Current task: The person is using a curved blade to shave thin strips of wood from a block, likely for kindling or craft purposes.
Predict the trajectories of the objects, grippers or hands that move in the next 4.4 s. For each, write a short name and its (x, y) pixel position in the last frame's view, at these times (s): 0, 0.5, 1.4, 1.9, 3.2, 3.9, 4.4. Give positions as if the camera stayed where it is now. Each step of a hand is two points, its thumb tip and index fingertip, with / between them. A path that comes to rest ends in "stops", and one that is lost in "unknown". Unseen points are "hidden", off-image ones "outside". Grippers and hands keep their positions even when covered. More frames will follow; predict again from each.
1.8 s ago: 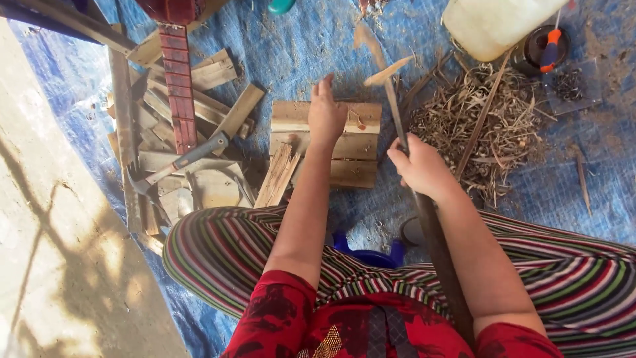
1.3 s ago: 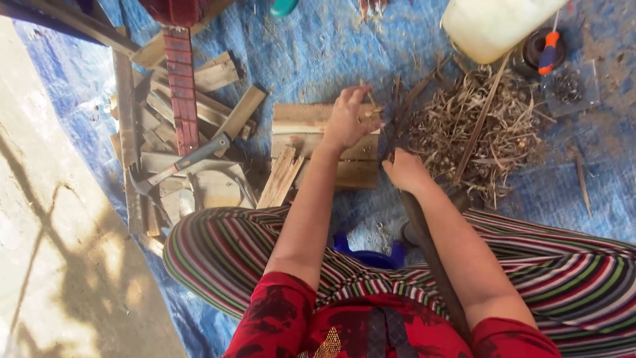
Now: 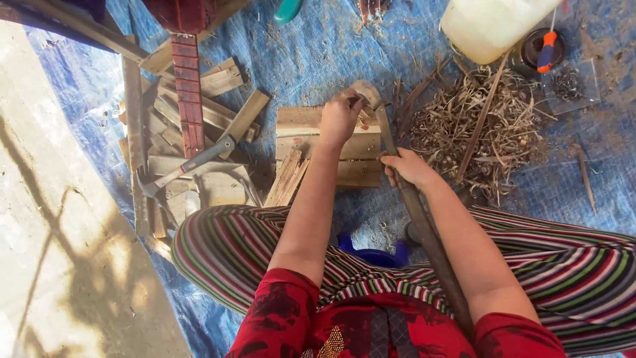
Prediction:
long-handled curved blade: (411, 202) (413, 206) (411, 205) (416, 204) (419, 214) stops
tapered wooden stick: (362, 109) (362, 106) (366, 105) (374, 104) (377, 113) (376, 115) (384, 103)
left hand: (363, 103)/(361, 102) (359, 104)/(356, 105) (374, 111)/(366, 113) (367, 129)/(359, 105) (376, 125)/(374, 123) (375, 137)/(363, 105) (348, 134)/(330, 103)
right hand: (384, 157)/(382, 160) (391, 164)/(399, 164) (384, 166)/(383, 158) (388, 162)/(388, 158) (394, 172)/(399, 162) stops

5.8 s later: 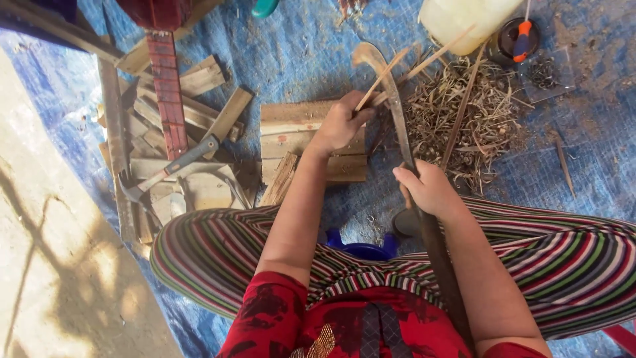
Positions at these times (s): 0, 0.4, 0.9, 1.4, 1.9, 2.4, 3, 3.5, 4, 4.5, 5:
long-handled curved blade: (425, 209) (466, 200) (496, 195) (473, 194) (446, 199) (442, 201) (446, 199) (434, 187) (401, 178) (403, 178) (399, 187)
tapered wooden stick: (419, 68) (428, 97) (439, 82) (374, 93) (349, 95) (355, 105) (373, 103) (367, 112) (371, 117) (372, 117) (365, 119)
thin wood splinter: (382, 79) (410, 82) (412, 75) (412, 75) hidden hidden hidden hidden hidden hidden hidden
left hand: (375, 111)/(376, 100) (399, 135)/(407, 124) (404, 131)/(413, 124) (373, 133)/(379, 120) (373, 113)/(375, 106) (370, 105)/(366, 109) (385, 107)/(388, 110) (377, 120)/(365, 116) (370, 129)/(362, 125) (370, 130)/(363, 125) (366, 123)/(360, 123)
right hand: (397, 168)/(400, 193) (444, 160)/(445, 155) (479, 176)/(479, 158) (455, 180)/(456, 163) (424, 184)/(426, 169) (426, 184)/(422, 159) (427, 182)/(430, 156) (417, 156)/(408, 132) (374, 141)/(373, 115) (375, 143)/(376, 110) (370, 153)/(376, 119)

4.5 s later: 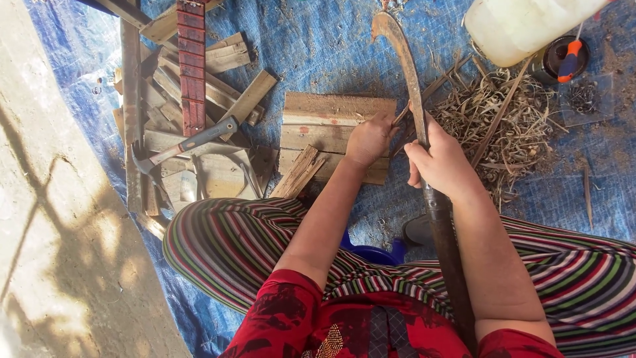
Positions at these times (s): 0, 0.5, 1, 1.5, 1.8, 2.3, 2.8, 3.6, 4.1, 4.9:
long-handled curved blade: (432, 187) (427, 196) (426, 200) (428, 201) (437, 197) (430, 197) (429, 198) (423, 202) (422, 204) (430, 201)
tapered wooden stick: (399, 117) (392, 119) (385, 120) (378, 116) (362, 99) (390, 115) (371, 116) (384, 108) (380, 108) (373, 101)
left hand: (395, 130)/(389, 125) (392, 123)/(386, 123) (385, 121)/(380, 119) (386, 120)/(376, 119) (372, 93)/(372, 101) (387, 99)/(389, 107) (368, 112)/(361, 116) (388, 114)/(381, 116) (383, 116)/(378, 119) (379, 108)/(371, 112)
right hand: (409, 147)/(413, 113) (402, 157)/(411, 122) (395, 156)/(405, 121) (402, 164)/(411, 122) (411, 158)/(424, 117) (400, 165)/(411, 127) (404, 158)/(415, 124) (401, 161)/(408, 129) (398, 158)/(404, 128) (402, 157)/(410, 124)

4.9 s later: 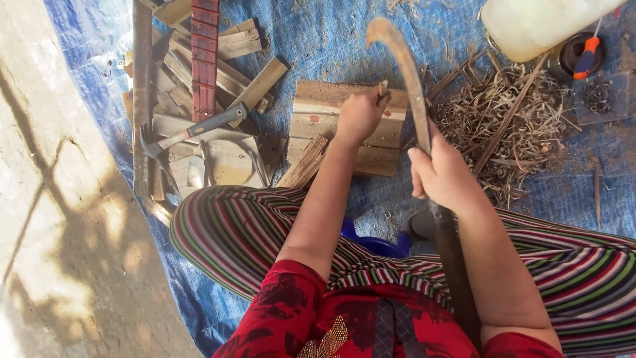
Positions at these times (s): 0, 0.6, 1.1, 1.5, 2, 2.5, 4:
long-handled curved blade: (437, 194) (430, 191) (430, 190) (423, 198) (425, 201) (577, 263) (602, 246)
tapered wooden stick: (383, 92) (387, 99) (385, 104) (387, 106) (387, 111) (423, 109) (460, 154)
left hand: (388, 100)/(379, 103) (388, 107)/(380, 110) (386, 113)/(380, 115) (388, 114)/(384, 113) (386, 117)/(382, 116) (426, 116)/(420, 116) (417, 131)/(403, 107)
right hand: (411, 149)/(421, 116) (410, 160)/(427, 118) (411, 151)/(425, 116) (400, 152)/(409, 122) (398, 148)/(408, 122) (579, 211)/(573, 235) (596, 232)/(635, 189)

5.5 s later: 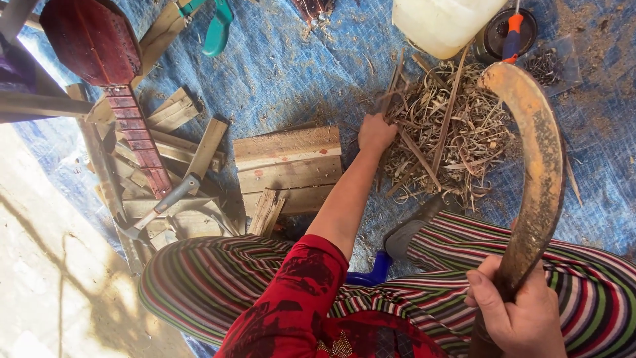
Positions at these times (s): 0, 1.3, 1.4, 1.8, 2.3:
long-handled curved blade: (507, 283) (501, 291) (487, 295) (438, 285) (440, 289)
flat pale wood strip: (393, 87) (403, 120) (406, 133) (391, 222) (405, 234)
left hand: (392, 126)/(384, 124) (390, 153)/(373, 135) (385, 162)/(376, 151) (380, 218)/(377, 220) (382, 226)/(382, 229)
right hand: (476, 278)/(500, 227) (483, 278)/(502, 219) (472, 269)/(471, 228) (437, 241)/(422, 199) (441, 250)/(442, 202)

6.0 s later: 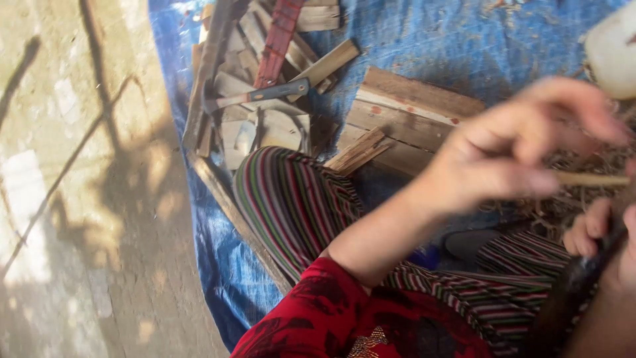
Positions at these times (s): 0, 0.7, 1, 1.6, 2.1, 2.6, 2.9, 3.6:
long-handled curved blade: (596, 264) (579, 220) (527, 219) (496, 214) (497, 216) (494, 216) (495, 216) (490, 219)
flat pale wood strip: (591, 179) (554, 138) (489, 116) (484, 129) (485, 132) stops
left hand: (549, 206)/(540, 174) (497, 146)/(521, 129) (493, 117)/(498, 109) (486, 137)/(485, 131) (489, 147)/(488, 132) (483, 140)/(477, 138) stops
right hand: outside outside/(598, 131) (544, 153)/(537, 137) (499, 156)/(498, 133) (497, 154)/(499, 132) (495, 155)/(495, 133) (497, 156)/(493, 135) (491, 156)/(494, 131)

